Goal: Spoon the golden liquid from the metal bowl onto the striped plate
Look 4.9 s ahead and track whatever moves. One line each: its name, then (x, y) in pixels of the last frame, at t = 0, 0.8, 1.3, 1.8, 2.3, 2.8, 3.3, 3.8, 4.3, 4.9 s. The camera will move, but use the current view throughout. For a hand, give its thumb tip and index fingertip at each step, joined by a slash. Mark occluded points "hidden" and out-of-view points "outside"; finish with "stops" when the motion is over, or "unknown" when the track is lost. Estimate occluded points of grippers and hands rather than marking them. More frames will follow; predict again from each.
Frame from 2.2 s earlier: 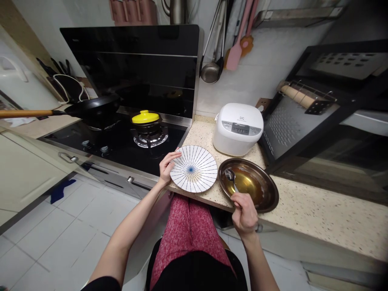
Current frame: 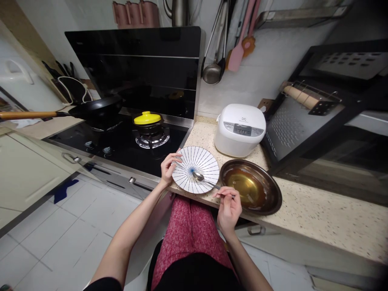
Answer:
metal spoon: (209, 183) (241, 185) (237, 188) (214, 182) (210, 182) (202, 185) (221, 182) (242, 189) (240, 194) (212, 181)
right hand: (228, 193)/(223, 196) (255, 201)/(248, 200) (239, 203)/(232, 202) (226, 196)/(219, 196) (223, 194)/(216, 197) (220, 193)/(214, 196) (246, 197)/(241, 201) (257, 208)/(250, 206) (247, 211)/(241, 210) (223, 193)/(215, 194)

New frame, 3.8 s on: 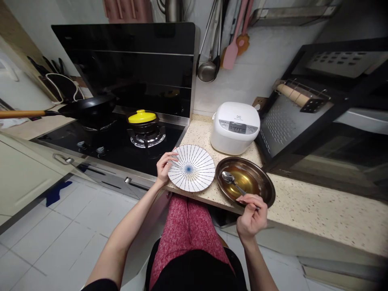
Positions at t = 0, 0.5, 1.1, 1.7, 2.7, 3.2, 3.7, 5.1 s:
metal spoon: (237, 186) (236, 190) (208, 178) (197, 182) (238, 183) (233, 189) (220, 185) (199, 181)
right hand: (252, 204)/(245, 202) (242, 207)/(236, 206) (219, 190)/(211, 191) (214, 189)/(208, 193) (259, 199)/(252, 200) (237, 207)/(230, 206) (236, 203)/(229, 201) (219, 190)/(214, 193)

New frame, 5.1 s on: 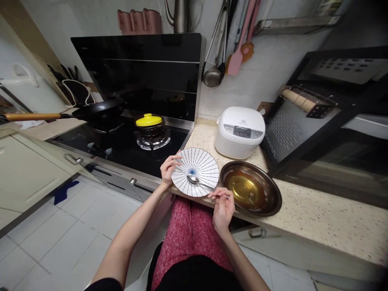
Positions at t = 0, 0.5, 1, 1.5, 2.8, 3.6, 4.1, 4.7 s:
metal spoon: (203, 184) (240, 186) (238, 192) (220, 186) (207, 185) (239, 191) (238, 190) (211, 183)
right hand: (224, 194)/(218, 197) (264, 204)/(258, 204) (242, 210)/(235, 210) (234, 202)/(228, 200) (230, 195)/(225, 198) (254, 207)/(247, 205) (250, 210)/(243, 207) (220, 189)/(214, 192)

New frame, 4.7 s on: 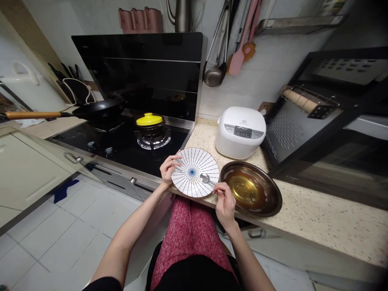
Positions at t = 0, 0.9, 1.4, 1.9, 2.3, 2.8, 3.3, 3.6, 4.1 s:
metal spoon: (212, 183) (206, 184) (244, 187) (252, 195) (265, 197) (270, 190) (264, 187) (254, 180) (225, 169)
blue-striped white plate: (195, 172) (195, 172) (195, 171) (192, 169) (192, 168) (191, 167) (185, 172) (178, 193) (184, 243)
metal bowl: (251, 188) (251, 188) (251, 188) (251, 188) (251, 188) (251, 189) (246, 185) (236, 182) (210, 173)
left hand: (175, 167)/(181, 168) (175, 167)/(181, 168) (175, 166)/(181, 167) (174, 165)/(179, 163) (174, 164)/(176, 154) (176, 170)/(178, 166) (170, 181)/(172, 173) (158, 197)/(158, 193) (158, 233)/(163, 217)
right hand: (220, 190)/(214, 192) (226, 194)/(222, 196) (264, 207)/(257, 207) (258, 212)/(251, 210) (278, 202)/(273, 197) (293, 193)/(285, 184) (285, 188)/(276, 182) (268, 179)/(261, 175) (237, 166)/(232, 163)

